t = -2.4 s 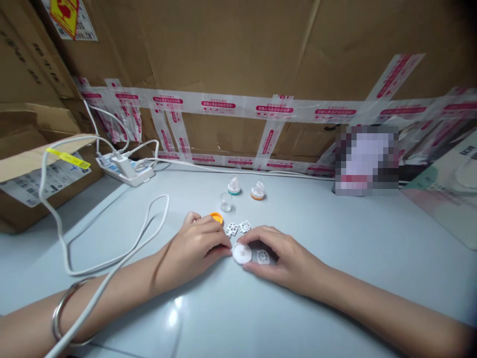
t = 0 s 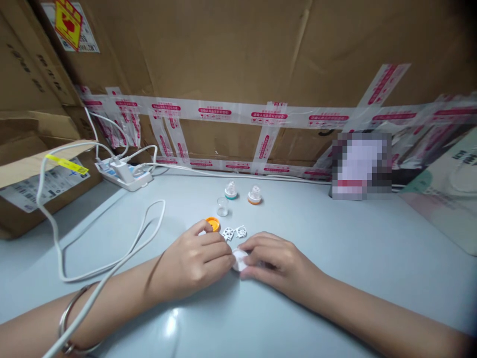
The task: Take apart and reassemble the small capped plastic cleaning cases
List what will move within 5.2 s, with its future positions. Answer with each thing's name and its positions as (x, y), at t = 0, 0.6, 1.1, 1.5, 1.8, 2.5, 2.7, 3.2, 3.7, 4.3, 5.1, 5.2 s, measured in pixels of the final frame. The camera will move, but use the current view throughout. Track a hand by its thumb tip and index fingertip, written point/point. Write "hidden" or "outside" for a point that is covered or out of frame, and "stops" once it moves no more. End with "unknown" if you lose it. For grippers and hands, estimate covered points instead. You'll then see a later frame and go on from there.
orange round lid: (212, 225) (212, 225) (212, 225) (212, 225) (212, 225) (212, 225) (212, 225) (212, 225) (209, 226) (221, 231) (226, 241) (228, 242)
left hand: (232, 257)/(233, 263) (224, 259)/(234, 259) (221, 271)/(235, 264) (220, 274)/(236, 268) (218, 277)/(235, 268) (220, 276)/(234, 268) (220, 278)/(236, 267) (214, 240)/(225, 236) (214, 234)/(222, 215) (220, 228)/(230, 218) (230, 235)/(236, 231) (230, 237)/(235, 232)
right hand: (241, 276)/(248, 273) (242, 275)/(248, 273) (242, 274)/(243, 271) (242, 274)/(243, 271) (242, 274)/(243, 269) (242, 274)/(242, 269) (242, 273)/(240, 266) (243, 272)/(236, 253) (246, 267)/(238, 249) (246, 267)/(241, 243) (245, 266)/(239, 249) (246, 267)/(239, 249)

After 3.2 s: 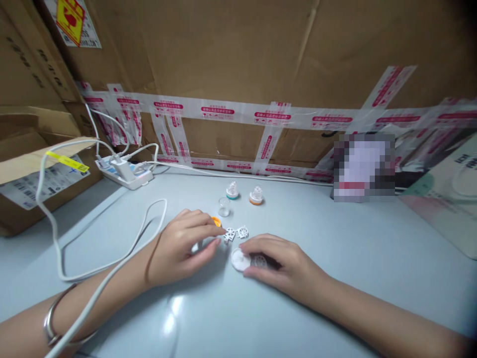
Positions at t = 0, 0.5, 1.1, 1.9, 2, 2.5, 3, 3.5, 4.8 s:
white round cap: (241, 260) (241, 256) (242, 256) (243, 257) (243, 257) (244, 260) hidden hidden (252, 250)
orange round lid: (215, 223) (212, 226) (225, 232) (230, 242) (232, 242) (243, 255) (243, 256) (243, 258) (244, 248)
left hand: (217, 241)/(228, 237) (216, 235)/(225, 216) (224, 229)/(233, 219) (233, 236)/(239, 232) (233, 238)/(238, 233) (244, 267)/(251, 249) (250, 271)/(244, 255) (248, 272)/(252, 254) (244, 260)/(248, 240)
right hand: (246, 273)/(239, 255) (249, 268)/(241, 250) (248, 268)/(244, 245) (247, 268)/(241, 250) (248, 268)/(241, 250) (245, 271)/(245, 257) (246, 273)/(242, 253) (248, 274)/(242, 253) (253, 263)/(247, 244)

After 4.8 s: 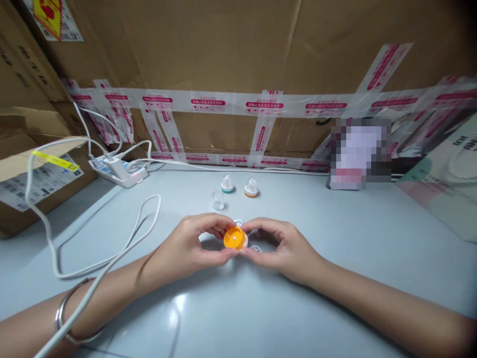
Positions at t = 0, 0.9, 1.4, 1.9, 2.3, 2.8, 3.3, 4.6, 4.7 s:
left hand: (234, 250)/(239, 231) (237, 247)/(244, 225) (238, 253)/(241, 226) (238, 256)/(236, 239) (235, 255)/(241, 240) (237, 259)/(243, 236) (229, 257)/(241, 244) (230, 253)/(249, 218) (231, 250)/(252, 226)
right hand: (243, 253)/(238, 235) (247, 238)/(240, 232) (252, 235)/(244, 238) (250, 239)/(251, 245) (249, 238)/(240, 240) (244, 239)/(231, 245) (245, 236)/(236, 245) (250, 237)/(245, 238) (250, 238)/(245, 239)

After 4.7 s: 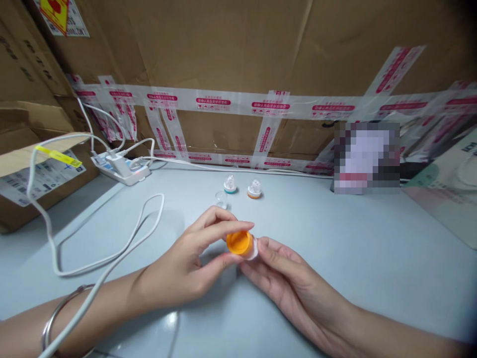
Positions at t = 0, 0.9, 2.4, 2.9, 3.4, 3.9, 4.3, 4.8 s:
orange round lid: (239, 241) (233, 226) (246, 248) (244, 254) (229, 250) (224, 258) (229, 254) (232, 256)
left hand: (237, 253)/(260, 228) (230, 235)/(243, 213) (247, 264)/(249, 239) (240, 261)/(252, 251) (231, 260)/(244, 245) (225, 265)/(241, 255) (229, 266)/(240, 237) (216, 225)/(224, 221)
right hand: (256, 241)/(252, 242) (261, 239)/(254, 238) (256, 244)/(256, 253) (254, 246)/(249, 260) (254, 256)/(247, 263) (246, 268)/(228, 260) (262, 226)/(258, 228) (258, 262)/(260, 256)

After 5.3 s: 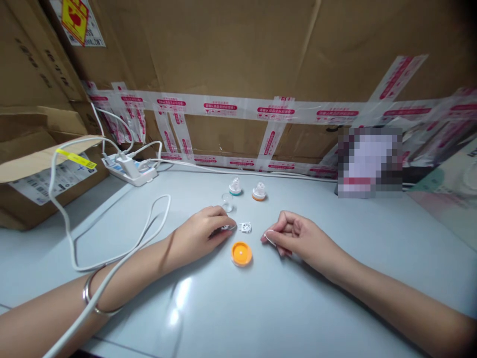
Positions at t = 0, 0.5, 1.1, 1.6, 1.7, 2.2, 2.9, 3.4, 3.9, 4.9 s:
white spoked lens basket cover: (227, 228) (228, 219) (260, 247) (254, 238) (254, 239) (255, 240) (256, 239) (255, 243) (254, 242) (252, 248)
white lens holder frame: (269, 240) (263, 226) (260, 241) (256, 242) (256, 243) (257, 243) (256, 241) (255, 244) (254, 243) (252, 247)
left hand: (229, 230)/(238, 228) (224, 222)/(229, 223) (243, 268)/(262, 257) (236, 256)/(257, 249) (238, 255)/(256, 248) (239, 257)/(259, 254) (239, 257)/(256, 252) (241, 265)/(256, 252) (241, 264)/(255, 255) (245, 254)/(256, 253)
right hand: (262, 231)/(279, 234) (265, 223)/(261, 220) (254, 238)/(245, 229) (259, 239)/(247, 230) (257, 243)/(247, 231) (258, 245)/(252, 227) (257, 245)/(255, 232) (258, 243)/(256, 238) (259, 244)/(255, 231) (254, 244)/(248, 248)

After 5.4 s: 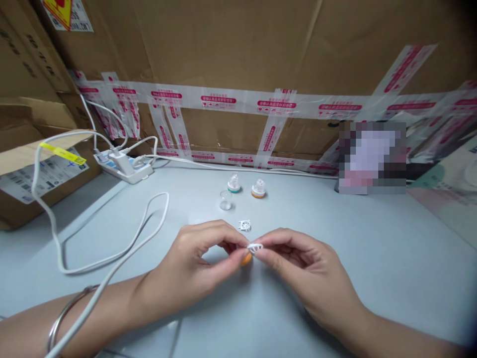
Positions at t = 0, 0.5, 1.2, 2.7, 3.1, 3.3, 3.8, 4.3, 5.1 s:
white spoked lens basket cover: (255, 248) (253, 245) (254, 247) (256, 252) (263, 233) (269, 216) (264, 225) (261, 232) (262, 233)
white lens holder frame: (255, 248) (253, 244) (254, 246) (254, 252) (262, 234) (267, 217) (263, 226) (259, 233) (261, 233)
white lattice lens basket cover: (244, 226) (244, 226) (244, 226) (244, 226) (244, 226) (244, 226) (250, 228) (257, 227) (260, 232)
left hand: (245, 251)/(254, 253) (249, 260)/(256, 241) (246, 257)/(258, 241) (239, 257)/(251, 258) (242, 253)/(258, 239) (231, 217)/(242, 215) (248, 229)/(252, 231) (257, 228)/(260, 227) (259, 238)/(264, 229)
right hand: (255, 250)/(254, 249) (258, 241)/(258, 244) (259, 243)/(252, 236) (253, 259)/(254, 244) (265, 235)/(256, 224) (272, 213)/(266, 206) (263, 228)/(258, 216) (262, 240)/(256, 224) (260, 241)/(256, 226)

